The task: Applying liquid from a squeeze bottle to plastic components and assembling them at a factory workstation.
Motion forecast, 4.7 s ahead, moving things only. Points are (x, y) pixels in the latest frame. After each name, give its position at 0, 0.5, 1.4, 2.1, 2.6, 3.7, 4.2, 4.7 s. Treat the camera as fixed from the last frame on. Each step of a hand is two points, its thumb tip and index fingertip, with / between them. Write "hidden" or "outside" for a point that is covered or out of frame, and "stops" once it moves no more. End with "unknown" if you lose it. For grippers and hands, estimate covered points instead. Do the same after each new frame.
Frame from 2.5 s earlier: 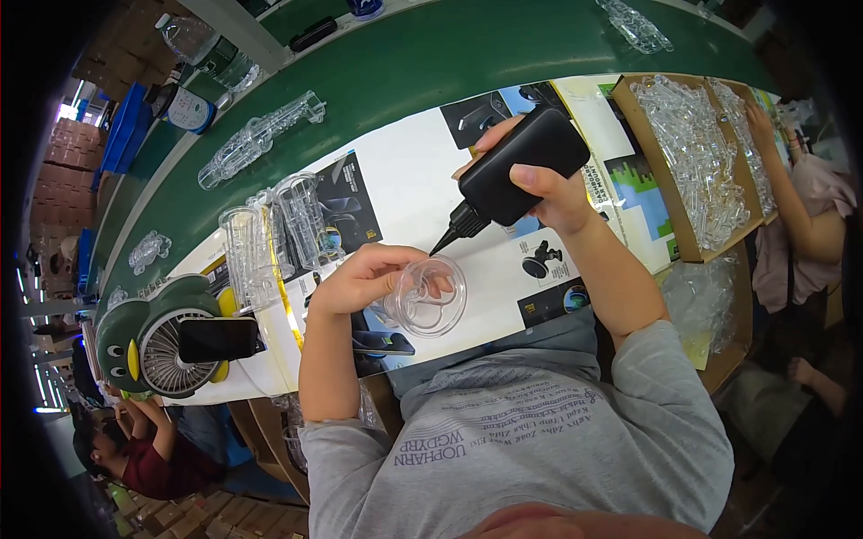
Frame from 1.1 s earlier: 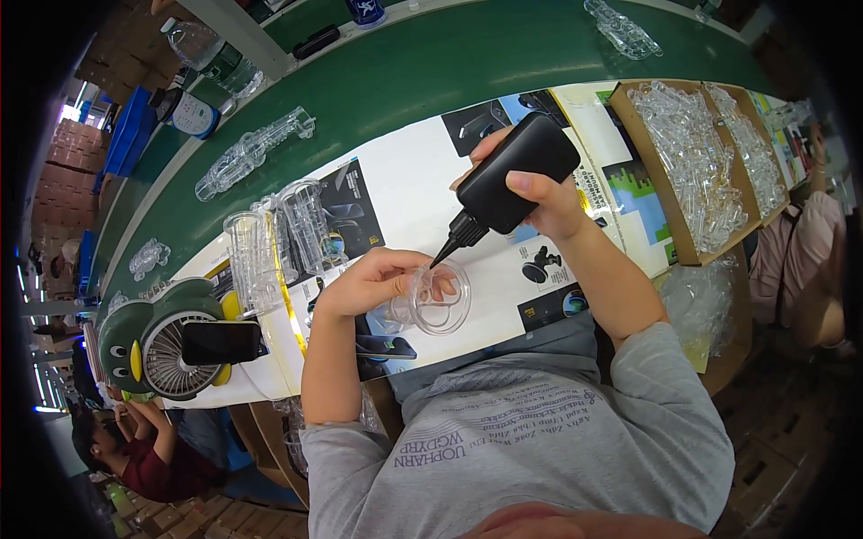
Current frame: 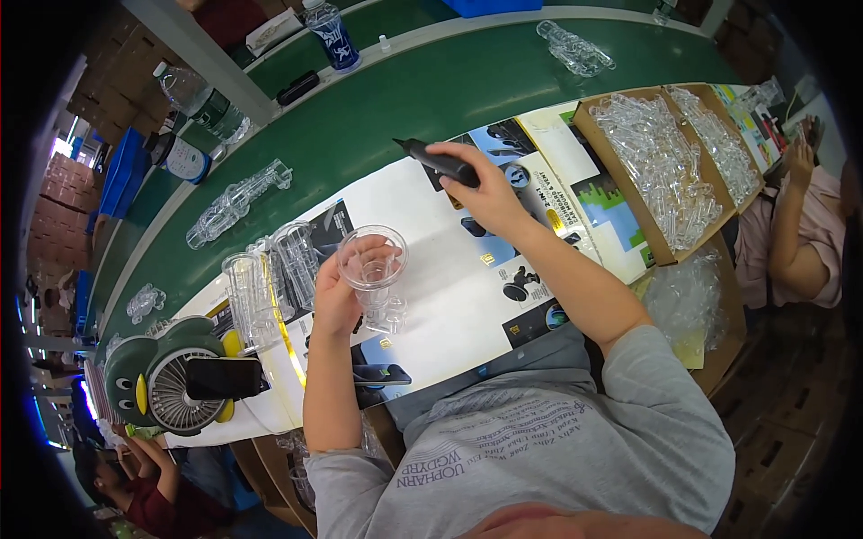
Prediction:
black squeeze bottle: (446, 164) (427, 192) hidden (424, 192) stops
clear plastic flared cup piece: (375, 276) (384, 272) (406, 224) (493, 150) (560, 60) (492, 56) (431, 211) (369, 283)
clear plastic body with side tubes: (577, 51) (577, 51) (577, 51) (577, 51) (577, 51) (435, 45) (379, 169) (384, 218)
left hand: (354, 262)/(378, 240) (366, 258)/(384, 235) (382, 250)/(359, 215) (371, 224)/(370, 208) (366, 233)/(365, 220) (367, 235)/(372, 225) (339, 239)/(352, 207) (297, 239)/(339, 212)
right hand: (449, 181)/(436, 147) (433, 219)/(415, 191) (435, 256)/(418, 223) (495, 124)/(479, 104) (540, 56)/(540, 61) (489, 55)/(477, 58) (412, 233)/(404, 195) (406, 277)/(377, 260)

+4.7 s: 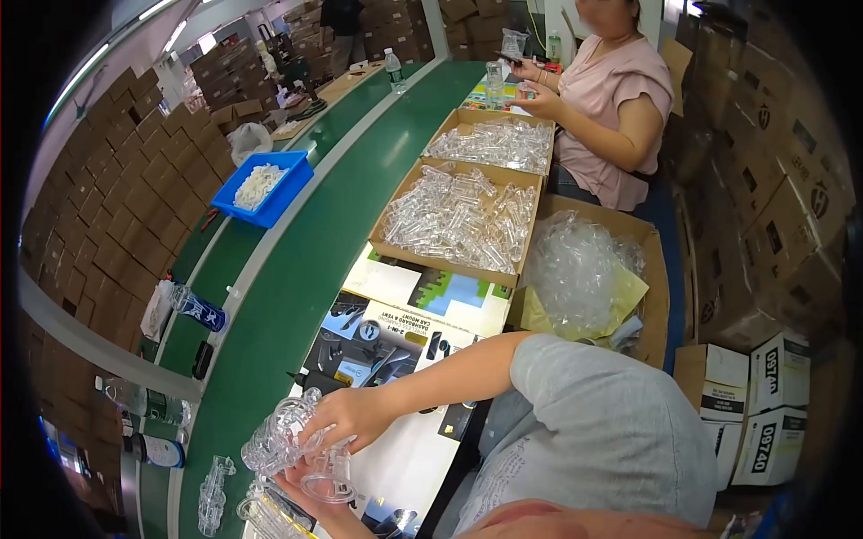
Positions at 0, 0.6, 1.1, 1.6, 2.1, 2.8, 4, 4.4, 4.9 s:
clear plastic flared cup piece: (328, 472) (334, 476) (334, 477) (335, 481) (345, 483) (365, 451) (364, 458) (355, 429) (339, 403)
clear plastic body with side tubes: (282, 434) (279, 445) (280, 447) (273, 448) (273, 458) (275, 440) (273, 445) (260, 465) (255, 460)
left hand: (270, 471)/(283, 438) (267, 473)/(281, 439) (269, 475)/(281, 442) (263, 481)/(272, 450) (267, 480)/(271, 450) (267, 462)/(271, 433) (263, 466)/(266, 435) (247, 486)/(245, 454) (251, 480)/(254, 450)
right hand: (350, 452)/(319, 455) (352, 455)/(324, 460) (354, 457)/(324, 463) (353, 461)/(323, 467) (355, 454)/(321, 463) (368, 427)/(331, 442) (365, 436)/(331, 449) (353, 435)/(324, 433) (350, 420)/(320, 399)

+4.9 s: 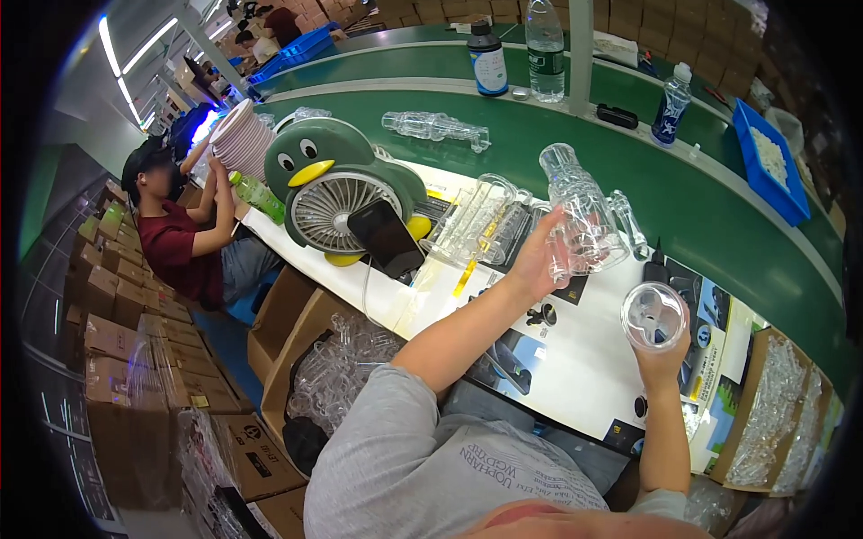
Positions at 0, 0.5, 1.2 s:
clear plastic flared cup piece: (655, 319) (658, 311) (630, 296)
left hand: (558, 206)/(588, 208) (574, 222)/(583, 216) (573, 234)/(570, 205)
right hand: (634, 328)/(661, 299) (639, 332)/(678, 303) (618, 331)/(650, 287)

